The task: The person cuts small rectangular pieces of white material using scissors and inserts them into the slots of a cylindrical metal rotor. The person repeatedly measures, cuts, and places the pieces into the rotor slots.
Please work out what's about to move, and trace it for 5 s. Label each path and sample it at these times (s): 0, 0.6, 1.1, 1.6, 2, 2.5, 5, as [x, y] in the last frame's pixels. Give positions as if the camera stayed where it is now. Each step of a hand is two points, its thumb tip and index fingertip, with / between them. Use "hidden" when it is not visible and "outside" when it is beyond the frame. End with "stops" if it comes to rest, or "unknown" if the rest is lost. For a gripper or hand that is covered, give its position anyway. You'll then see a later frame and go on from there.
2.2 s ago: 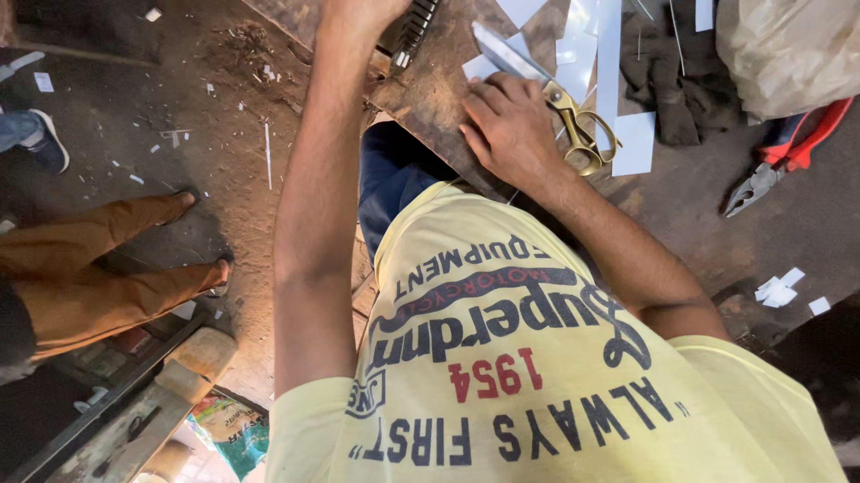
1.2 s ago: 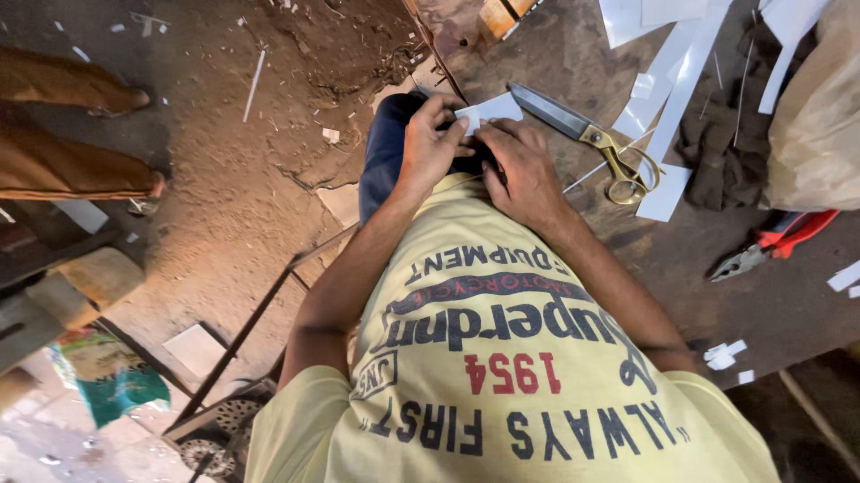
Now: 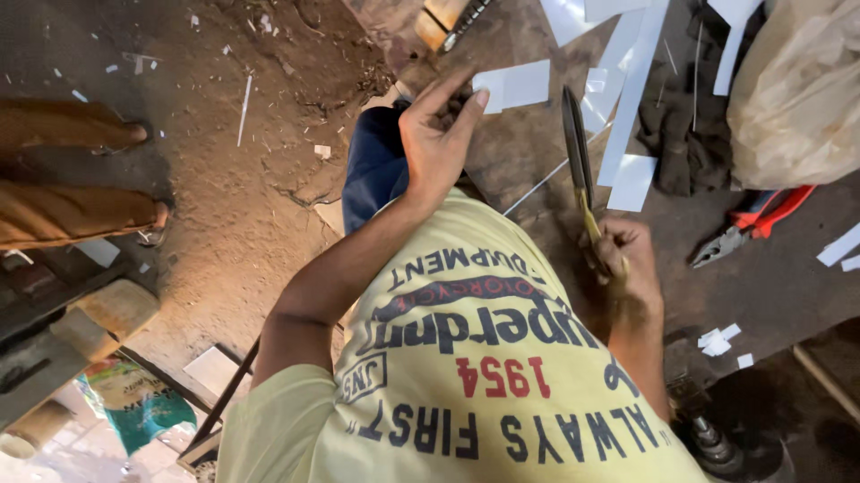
gold-handled scissors: [585, 201] [539, 180] [532, 176] [542, 176] [620, 123] [639, 118] [639, 118]
small white template piece: [488, 93] [522, 82] [517, 84] [514, 95] [510, 118] [548, 148] hidden
white rectangular insulation piece: [517, 85] [553, 75] [549, 76] [521, 92] [524, 112] [564, 143] [431, 83]
left hand: [481, 99]/[472, 69] [512, 88]/[503, 60] [510, 90]/[503, 61] [509, 97]/[500, 70] [505, 120]/[503, 89] [533, 147]/[537, 119] unknown
right hand: [599, 238]/[586, 251] [557, 232]/[535, 231] [525, 217]/[532, 229] [529, 207]/[548, 218] [603, 170]/[624, 163] [566, 167]/[578, 148] [440, 106]/[447, 87]

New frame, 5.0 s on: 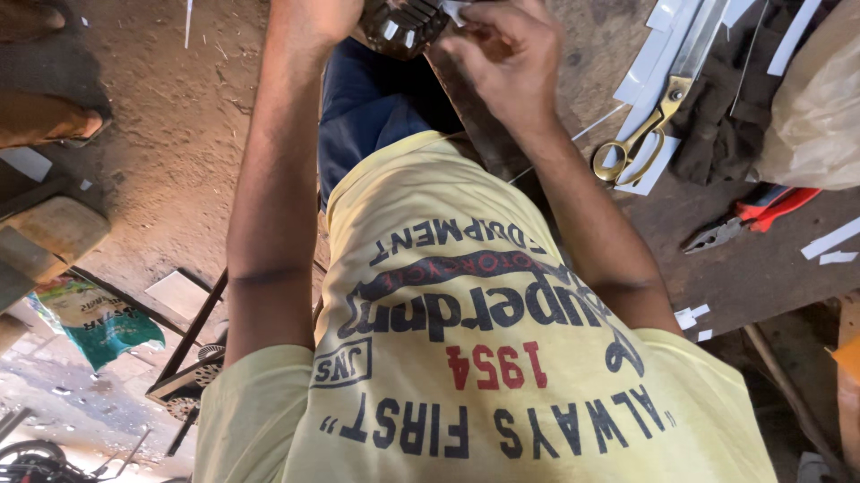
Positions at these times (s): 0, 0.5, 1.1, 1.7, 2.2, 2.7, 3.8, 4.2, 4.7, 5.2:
gold-handled scissors: [675, 94] [675, 94] [675, 94] [675, 94] [675, 94] [675, 94] [609, 166] [579, 135] [580, 130] [591, 125]
slotted metal rotor ring: hidden hidden outside outside [593, 10] stops
small white template piece: hidden hidden hidden outside [592, 117] [586, 102] outside outside [651, 4] [627, 19]
white rectangular insulation piece: hidden hidden outside outside [635, 91] [612, 100] outside outside [678, 0] [638, 14]
right hand: [456, 43]/[468, 17] [463, 15]/[469, 8] [726, 28]/outside outside [626, 117]/[649, 101] [652, 137]/[693, 99] [633, 254]/[575, 213] [584, 231]/[554, 187] [559, 208]/[554, 186] [564, 164]/[573, 168]

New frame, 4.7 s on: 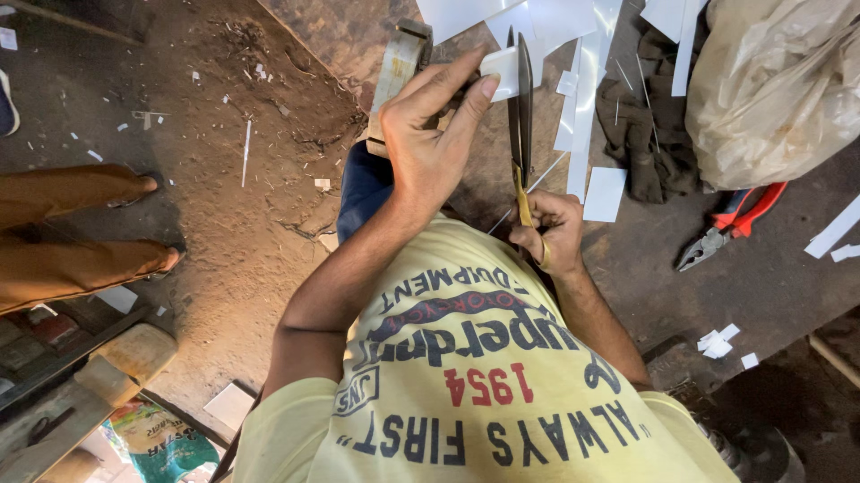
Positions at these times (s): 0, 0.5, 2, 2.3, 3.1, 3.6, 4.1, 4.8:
gold-handled scissors: [520, 172] [538, 170] [612, 131] stops
slotted metal rotor ring: [399, 78] [399, 78] [403, 77] [409, 80] [392, 84] [390, 92] [383, 97] [419, 71]
small white template piece: [500, 75] [502, 88] hidden hidden hidden hidden hidden [376, 25]
white rectangular insulation piece: [515, 70] [508, 84] [447, 116] [425, 112] [420, 117] [420, 119] hidden hidden
left hand: [491, 86]/[481, 49] [492, 95]/[485, 58] [398, 66]/[393, 51] [421, 74]/[403, 48] [377, 65]/[371, 56] [389, 69]/[370, 77] [394, 86]/[382, 60] [406, 93]/[390, 35]
right hand: [513, 231]/[514, 219] [522, 202]/[533, 205] [450, 130]/[454, 114] [430, 117]/[431, 112] [423, 116]/[427, 122] [431, 128]/[431, 120] [441, 123]/[448, 97] [501, 139]/[508, 121]

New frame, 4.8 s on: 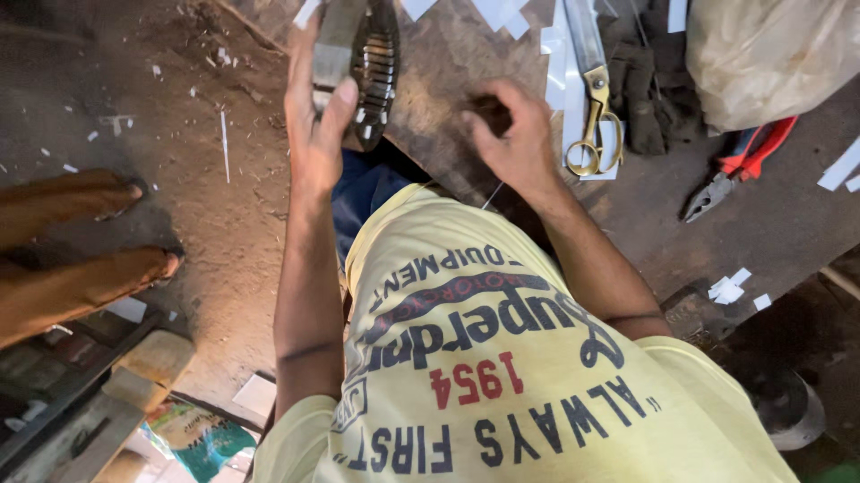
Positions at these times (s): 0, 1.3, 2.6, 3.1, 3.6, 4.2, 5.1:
slotted metal rotor ring: [360, 67] outside outside stops
small white template piece: [306, 13] outside hidden hidden [461, 148] [458, 179] hidden
wide white insulation sheet: hidden hidden [450, 88] [479, 107] [514, 191] [499, 220] [498, 229]
glossy white insulation strip: hidden hidden outside outside [627, 58] stops
left hand: [355, 88]/[327, 20] [391, 25]/outside [437, 103]/[439, 109] [462, 122]/[464, 127] [473, 161]/[471, 156] [477, 193]/[472, 186] [482, 207]/[483, 201]
right hand: [473, 117]/[478, 95] outside [664, 14]/[672, 8] [632, 12]/outside [500, 169]/[496, 155] [497, 176]/[489, 174] [495, 201]/[496, 195]

